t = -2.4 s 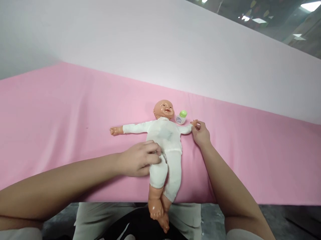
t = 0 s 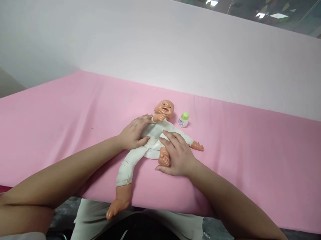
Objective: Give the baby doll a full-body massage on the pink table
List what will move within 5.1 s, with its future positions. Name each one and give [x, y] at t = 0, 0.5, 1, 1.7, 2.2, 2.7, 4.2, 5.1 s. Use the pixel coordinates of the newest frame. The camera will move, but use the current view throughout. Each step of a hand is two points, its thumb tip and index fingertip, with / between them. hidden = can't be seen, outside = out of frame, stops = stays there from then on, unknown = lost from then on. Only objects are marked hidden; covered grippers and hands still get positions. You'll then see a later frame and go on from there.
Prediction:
left hand: [148, 138]/[154, 120] [147, 138]/[163, 124] [135, 108]/[136, 110] [155, 132]/[162, 121] unknown
right hand: [156, 165]/[159, 140] [154, 164]/[157, 142] outside/[150, 200] [150, 194]/[154, 168] [150, 196]/[153, 170] outside/[146, 202] [151, 233]/[147, 203] [157, 174]/[156, 151]

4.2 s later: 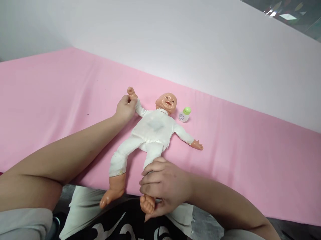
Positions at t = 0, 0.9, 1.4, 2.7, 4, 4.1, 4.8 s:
right hand: [145, 222]/[143, 194] [155, 167]/[155, 145] [142, 221]/[140, 190] [142, 224]/[143, 186] [156, 160]/[158, 144] [152, 176]/[154, 156] [147, 192]/[144, 170]

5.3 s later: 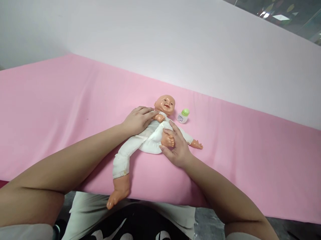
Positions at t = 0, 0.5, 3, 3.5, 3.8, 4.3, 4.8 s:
baby doll with white cloth body: [153, 132] [154, 132] [137, 132] [143, 129] [147, 126] [151, 124] [158, 121]
left hand: [153, 118]/[158, 112] [129, 102]/[127, 97] unknown
right hand: [161, 146]/[163, 131] [144, 231]/[143, 194] [149, 140]/[148, 123] [152, 134]/[152, 122] [156, 131]/[157, 126] [160, 128]/[162, 129] [151, 136]/[167, 122]

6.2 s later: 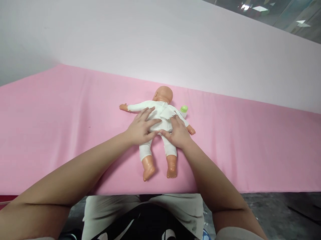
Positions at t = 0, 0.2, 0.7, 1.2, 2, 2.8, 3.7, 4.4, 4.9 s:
baby doll with white cloth body: [160, 121] [159, 120] [158, 121] [158, 123] [159, 127] [158, 130] stops
left hand: [158, 133]/[160, 121] [157, 128]/[157, 114] [155, 134]/[156, 131] [156, 132]/[154, 134] [155, 130]/[156, 128] [155, 129]/[156, 127] [157, 133]/[161, 121] [158, 134]/[160, 117] [157, 135]/[159, 116]
right hand: [160, 131]/[165, 116] [160, 134]/[161, 114] [162, 132]/[160, 131] [162, 135]/[161, 136] [163, 130]/[160, 125] [162, 131]/[160, 125] [161, 133]/[160, 120] stops

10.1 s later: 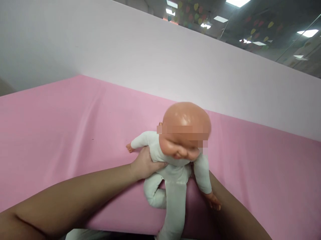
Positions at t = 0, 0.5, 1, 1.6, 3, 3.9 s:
baby doll with white cloth body: [173, 170] [170, 159] [169, 156] [167, 151] [170, 145] [168, 150]
left hand: [169, 162]/[172, 144] [169, 151]/[165, 145] [165, 147]/[162, 149] [162, 147]/[150, 149] [159, 162]/[163, 152] [150, 177]/[160, 169]

